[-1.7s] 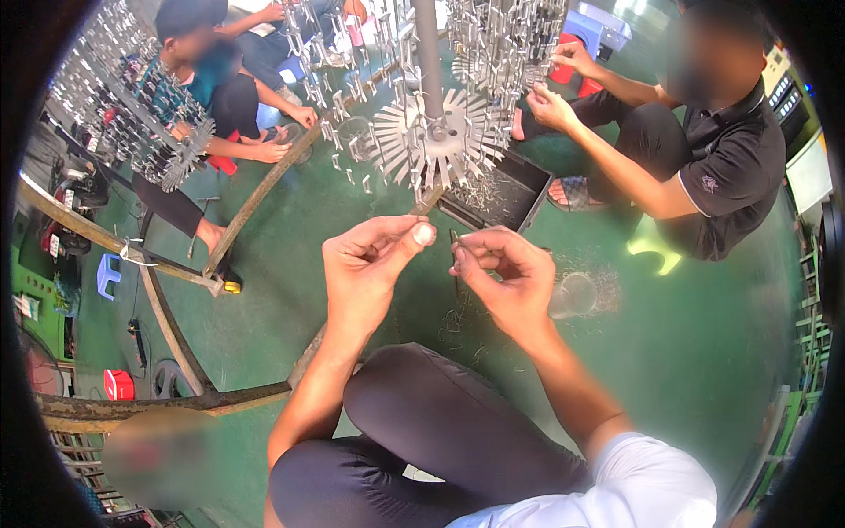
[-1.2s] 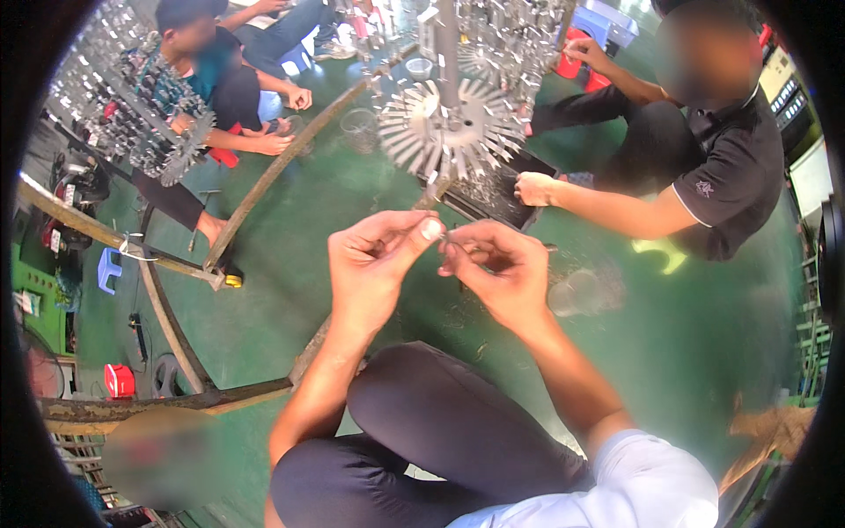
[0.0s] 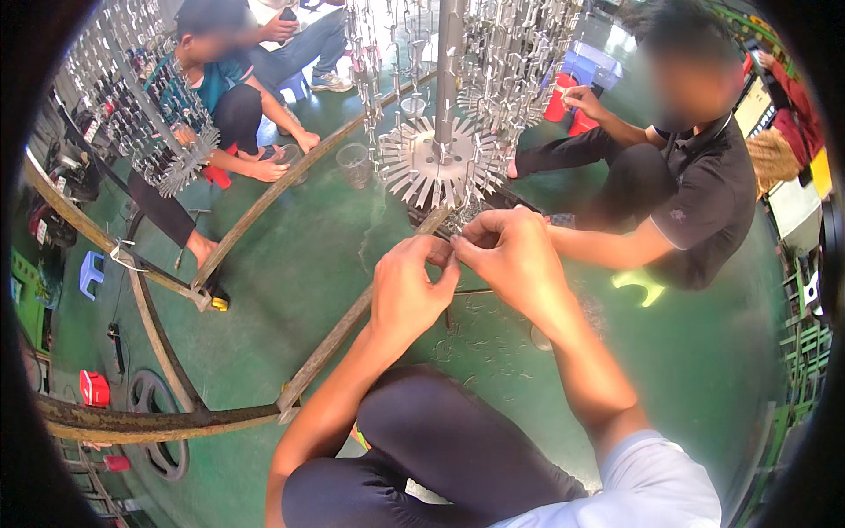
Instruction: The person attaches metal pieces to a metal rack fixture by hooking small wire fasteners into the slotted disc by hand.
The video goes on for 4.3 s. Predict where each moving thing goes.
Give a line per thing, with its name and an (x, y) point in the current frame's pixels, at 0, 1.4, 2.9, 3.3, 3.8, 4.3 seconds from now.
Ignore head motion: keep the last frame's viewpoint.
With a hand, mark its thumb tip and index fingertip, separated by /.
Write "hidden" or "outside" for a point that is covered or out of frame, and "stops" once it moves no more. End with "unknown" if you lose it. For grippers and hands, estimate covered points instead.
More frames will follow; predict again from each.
small wire hook: (453, 240) (479, 196) (467, 205) hidden hidden hidden
left hand: (455, 263)/(446, 255) (430, 197)/(445, 201) (431, 213)/(442, 217) (432, 213)/(445, 217) (406, 216)/(419, 221) (407, 290)/(400, 271)
right hand: (468, 243)/(473, 245) (486, 199)/(495, 199) (477, 211)/(484, 210) (480, 209)/(485, 208) (468, 226)/(474, 223) (442, 314)/(455, 299)

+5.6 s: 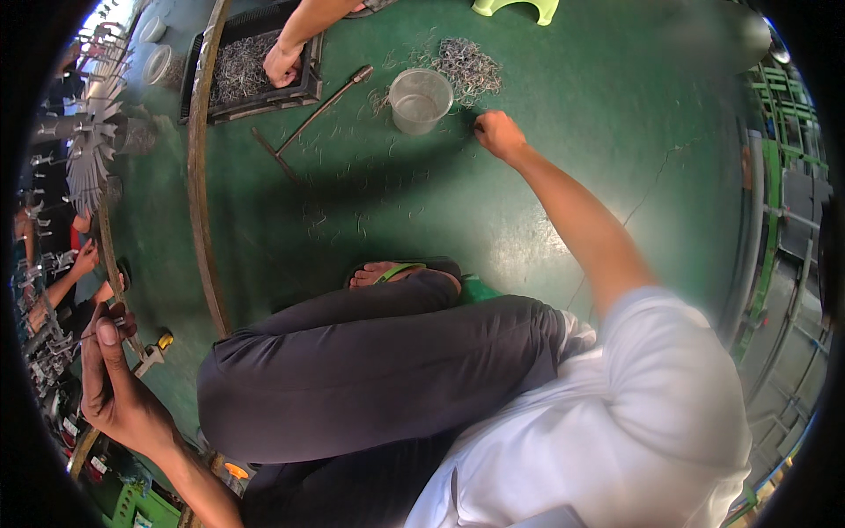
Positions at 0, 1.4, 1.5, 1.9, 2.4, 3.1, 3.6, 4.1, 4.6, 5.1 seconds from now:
small wire hook: hidden (157, 262) (157, 261) (169, 229) (161, 188) (138, 117) (138, 124) stops
left hand: (101, 325)/(107, 305) (126, 281)/(130, 256) (127, 281)/(130, 255) (182, 249)/(179, 236) (176, 193)/(175, 189) (119, 161)/(143, 129) (116, 169)/(139, 139) (120, 172)/(145, 140) stops
right hand: (479, 133)/(480, 128) (179, 262)/(151, 262) (179, 262)/(151, 260) (179, 229)/(155, 219) (141, 184)/(156, 165) (131, 117)/(149, 100) (134, 123)/(151, 107) (130, 133)/(153, 106) stops

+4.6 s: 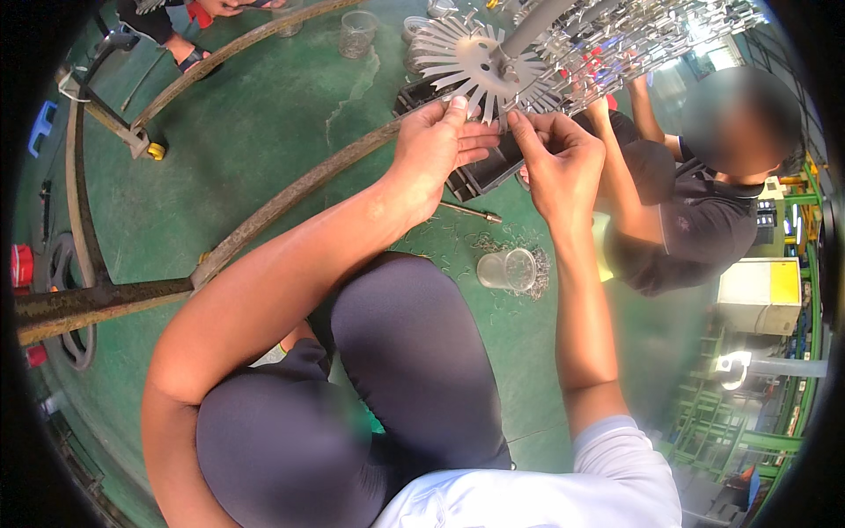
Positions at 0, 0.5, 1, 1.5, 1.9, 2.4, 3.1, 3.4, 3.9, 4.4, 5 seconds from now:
small wire hook: hidden hidden hidden hidden hidden hidden hidden (446, 240) (468, 153) (474, 151) (489, 132)
left hand: (465, 95)/(477, 112) (460, 100)/(477, 117) (461, 101)/(476, 120) (454, 103)/(469, 120) (429, 127)/(427, 148) (480, 135)/(483, 123) (443, 123)/(444, 114) (467, 137)/(464, 133) (465, 136)/(457, 131) (456, 160)/(457, 147) (475, 142)/(463, 133)
right hand: (516, 120)/(519, 129) (520, 124)/(523, 128) (519, 126)/(522, 132) (505, 124)/(522, 123) (480, 109)/(482, 106) (482, 193)/(469, 208) (478, 315)/(485, 317) (455, 245)/(470, 239) (460, 178)/(478, 158) (480, 161)/(491, 137) (506, 125)/(507, 130)

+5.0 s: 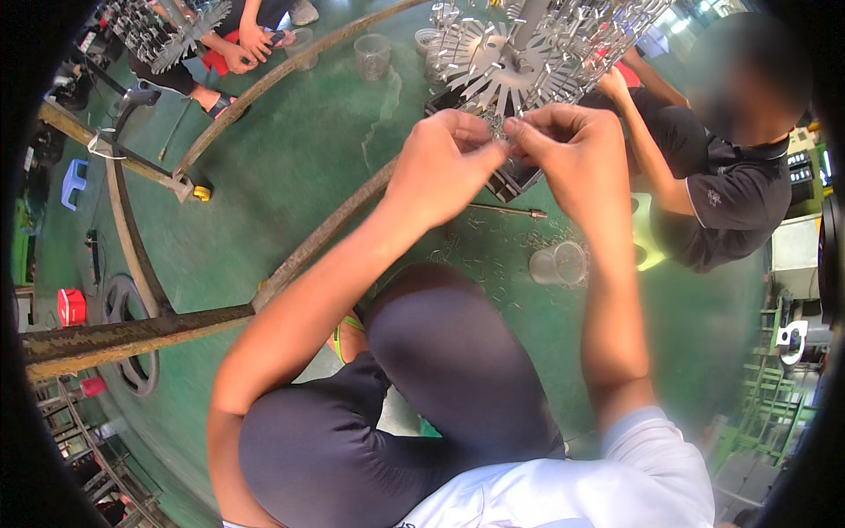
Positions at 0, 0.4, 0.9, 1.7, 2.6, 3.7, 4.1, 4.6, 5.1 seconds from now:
small wire hook: (504, 135) (527, 106) (535, 125) (580, 129) (531, 115) hidden hidden hidden hidden
small bent metal piece: hidden hidden hidden hidden hidden hidden hidden (504, 188) (476, 168)
left hand: (493, 147)/(482, 140) (489, 99)/(500, 103) (503, 109)/(508, 119) (493, 111)/(504, 122) (488, 109)/(504, 119) (506, 186)/(499, 171) (496, 196)/(488, 179) (489, 207)/(491, 185) (469, 181)/(457, 171)
right hand: (516, 126)/(520, 130) (535, 105)/(536, 109) (546, 125)/(547, 132) (577, 128)/(574, 138) (540, 116)/(541, 126) (497, 213)/(505, 212) (512, 226)/(508, 222) (548, 176)/(543, 158) (499, 185)/(494, 167)

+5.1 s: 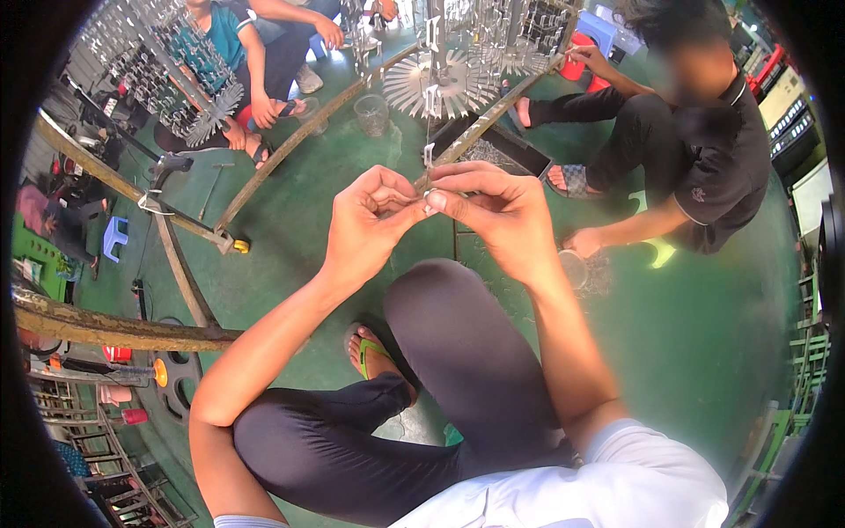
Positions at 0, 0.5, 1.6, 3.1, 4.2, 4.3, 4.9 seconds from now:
small bent metal piece: (428, 193) (444, 190) (453, 205) (453, 222) (479, 259) (483, 278) hidden
left hand: (430, 204)/(419, 198) (447, 203)/(441, 195) (427, 193)/(432, 192) (416, 197)/(415, 204) (422, 193)/(434, 189) (410, 190)/(424, 182) (393, 178)/(409, 171)
right hand: (440, 201)/(436, 189) (448, 186)/(446, 174) (465, 194)/(465, 177) (462, 203)/(458, 191) (481, 260)/(477, 259) (488, 275)/(488, 275) (507, 289)/(512, 288)

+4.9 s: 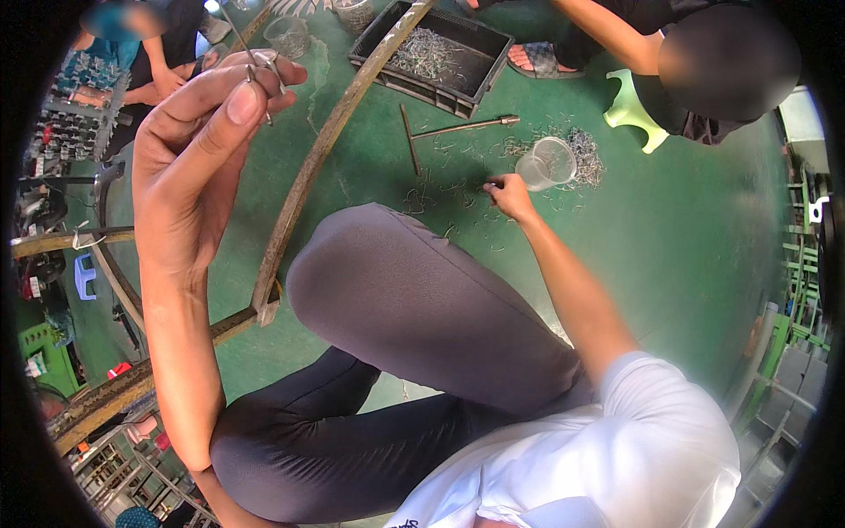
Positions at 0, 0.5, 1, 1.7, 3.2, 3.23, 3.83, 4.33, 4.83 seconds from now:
small bent metal piece: hidden hidden hidden hidden (352, 76) (350, 76) (336, 84) (290, 112) (259, 113)
left hand: (236, 105)/(270, 82) (235, 102)/(265, 81) (277, 102)/(297, 94) (291, 94)/(291, 84) (304, 93)/(304, 90) (304, 93)/(304, 90) (305, 94)/(304, 91) (265, 98)/(259, 83) (246, 102)/(247, 95)
right hand: (483, 189)/(488, 187) (494, 184)/(489, 179) (326, 123)/(322, 106) (326, 100)/(338, 76) (370, 92)/(361, 74) (367, 92)/(357, 74) (372, 79)/(342, 84) (324, 128)/(307, 155) (560, 199)/(565, 201)

